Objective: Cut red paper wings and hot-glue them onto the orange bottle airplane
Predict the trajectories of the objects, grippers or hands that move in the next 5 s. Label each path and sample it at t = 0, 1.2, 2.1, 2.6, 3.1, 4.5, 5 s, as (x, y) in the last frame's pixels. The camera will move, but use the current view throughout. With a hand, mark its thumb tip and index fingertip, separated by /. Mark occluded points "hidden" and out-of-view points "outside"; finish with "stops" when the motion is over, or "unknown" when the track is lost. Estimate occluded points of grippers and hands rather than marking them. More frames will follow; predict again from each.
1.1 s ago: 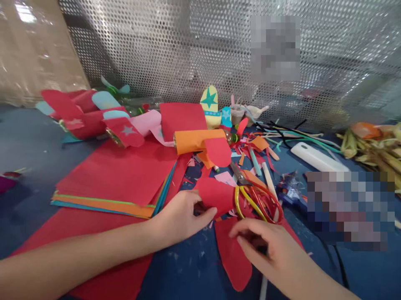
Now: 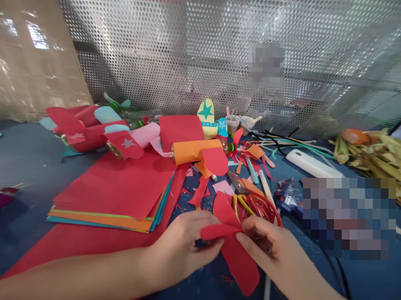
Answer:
small rounded red paper fin: (221, 231) (248, 189) (234, 178) (226, 172) (224, 171) (229, 176) (234, 184)
long rounded red paper wing: (237, 246) (244, 218) (241, 228) (236, 251) stops
blue hot glue gun: (289, 200) (289, 200) (289, 200) (292, 200) (303, 195) (263, 236) (262, 236)
left hand: (222, 237)/(233, 238) (237, 200)/(224, 192) (238, 198)/(235, 200) (231, 189)/(226, 190) (230, 191)/(229, 188) (228, 193)/(229, 188) (230, 195)/(232, 191)
right hand: (235, 234)/(239, 245) (253, 209)/(253, 221) (246, 214)/(244, 221) (287, 206)/(283, 196) (306, 206)/(307, 191) (252, 237)/(249, 218) (251, 237)/(247, 217)

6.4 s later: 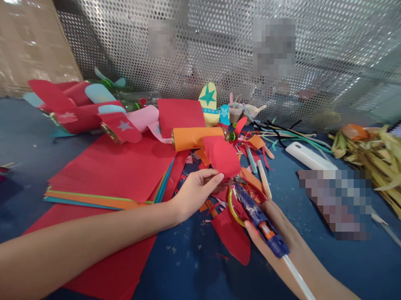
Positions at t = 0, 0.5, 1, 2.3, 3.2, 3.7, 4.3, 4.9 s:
long rounded red paper wing: (231, 233) (231, 233) (231, 233) (231, 233) (231, 233) (231, 233) (231, 233) (248, 233)
blue hot glue gun: (259, 220) (260, 220) hidden (266, 213) (285, 185) (284, 186) (288, 191) (288, 191)

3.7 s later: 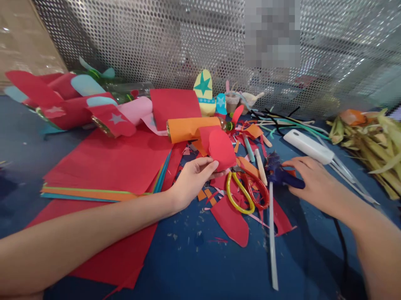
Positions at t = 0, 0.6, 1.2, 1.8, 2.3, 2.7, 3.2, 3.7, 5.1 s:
small rounded red paper fin: (222, 150) (221, 151) (222, 151) (233, 161) (238, 165) (239, 166) (240, 167) (240, 167) (243, 171)
long rounded red paper wing: (230, 220) (230, 220) (244, 218) (254, 210) (249, 206) (248, 205) (247, 203) (246, 200) (247, 198)
left hand: (223, 162)/(223, 168) (223, 161)/(222, 169) (225, 163)/(225, 170) (232, 180)/(236, 186) (235, 185)/(234, 196) (236, 187)/(235, 196) (237, 192)/(239, 190) (236, 192)/(237, 190) (232, 193)/(239, 190)
right hand: (291, 181)/(281, 167) (236, 218)/(237, 208) (254, 212)/(239, 196) (248, 194)/(247, 199) (249, 192)/(256, 203) (249, 193)/(256, 204) (247, 192)/(256, 203) (245, 191)/(257, 202) (251, 189)/(257, 196)

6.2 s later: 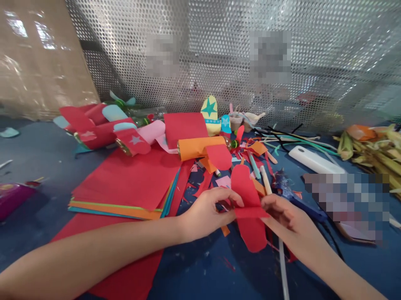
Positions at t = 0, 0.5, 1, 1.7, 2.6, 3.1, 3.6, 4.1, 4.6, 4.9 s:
small rounded red paper fin: (251, 212) (248, 204) (246, 186) (240, 187) (251, 200) (286, 182) (275, 176) (279, 175) (280, 173) (295, 175)
long rounded red paper wing: (248, 209) (248, 206) (249, 208) (249, 206) (249, 209) (264, 198) (262, 198) (264, 196) (265, 196) (270, 194)
orange bottle airplane: (203, 148) (203, 148) (203, 148) (203, 148) (203, 148) (203, 148) (202, 141) (212, 136) (213, 136) (218, 149)
left hand: (238, 213)/(242, 211) (240, 207)/(239, 205) (242, 205)/(242, 204) (244, 204)/(242, 202) (243, 210)/(240, 209) (223, 176)/(228, 159) (192, 155)/(188, 137) (197, 149)/(192, 132) (193, 135)/(197, 147) (199, 144)/(201, 153)
right hand: (257, 210)/(256, 212) (258, 207)/(259, 211) (257, 205)/(256, 208) (257, 207)/(254, 207) (258, 209)/(255, 212) (270, 200)/(267, 199) (270, 196)/(267, 196) (273, 195)/(268, 194) (275, 195)/(270, 193) (278, 194)/(274, 192)

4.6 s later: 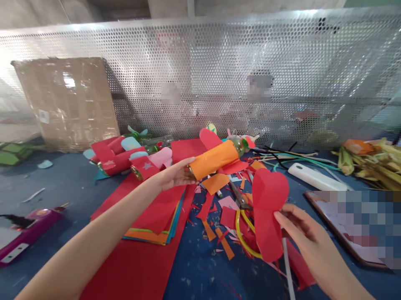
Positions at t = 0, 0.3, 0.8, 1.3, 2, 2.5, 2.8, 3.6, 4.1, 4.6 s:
small rounded red paper fin: (276, 191) (290, 193) (289, 196) (280, 183) (267, 163) (223, 155) (213, 165) (218, 165) (219, 166) (221, 173)
long rounded red paper wing: (266, 214) (271, 213) (270, 213) (265, 204) (258, 189) (225, 177) (218, 185) (222, 184) (220, 186) (218, 184)
orange bottle airplane: (215, 159) (220, 170) (217, 159) (228, 167) (227, 183) (216, 185) (227, 185) (225, 186) (233, 186) (233, 186)
left hand: (197, 159)/(202, 169) (202, 167)/(205, 175) (202, 163)/(202, 158) (207, 181)/(215, 169) (213, 200)/(213, 170) (208, 197)/(213, 172) (209, 197)/(212, 172) (209, 198)/(213, 172) (213, 185)/(215, 180) (212, 185)/(216, 181)

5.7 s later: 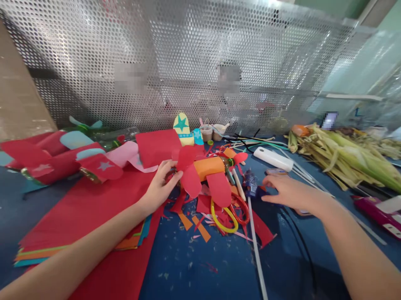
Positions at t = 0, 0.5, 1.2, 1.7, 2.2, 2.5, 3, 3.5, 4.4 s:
long rounded red paper wing: (190, 174) (186, 173) (181, 174) stops
blue hot glue gun: (253, 185) (272, 183) (239, 198) (238, 203) (239, 209) (237, 210) (240, 206) (239, 210) (240, 203)
right hand: (264, 195)/(264, 189) (278, 192)/(272, 181) (227, 206)/(220, 199) (227, 212)/(234, 225) (226, 220)/(234, 235) (225, 219)/(231, 228) (230, 220)/(230, 209) (227, 219)/(226, 202) (229, 213)/(229, 206)

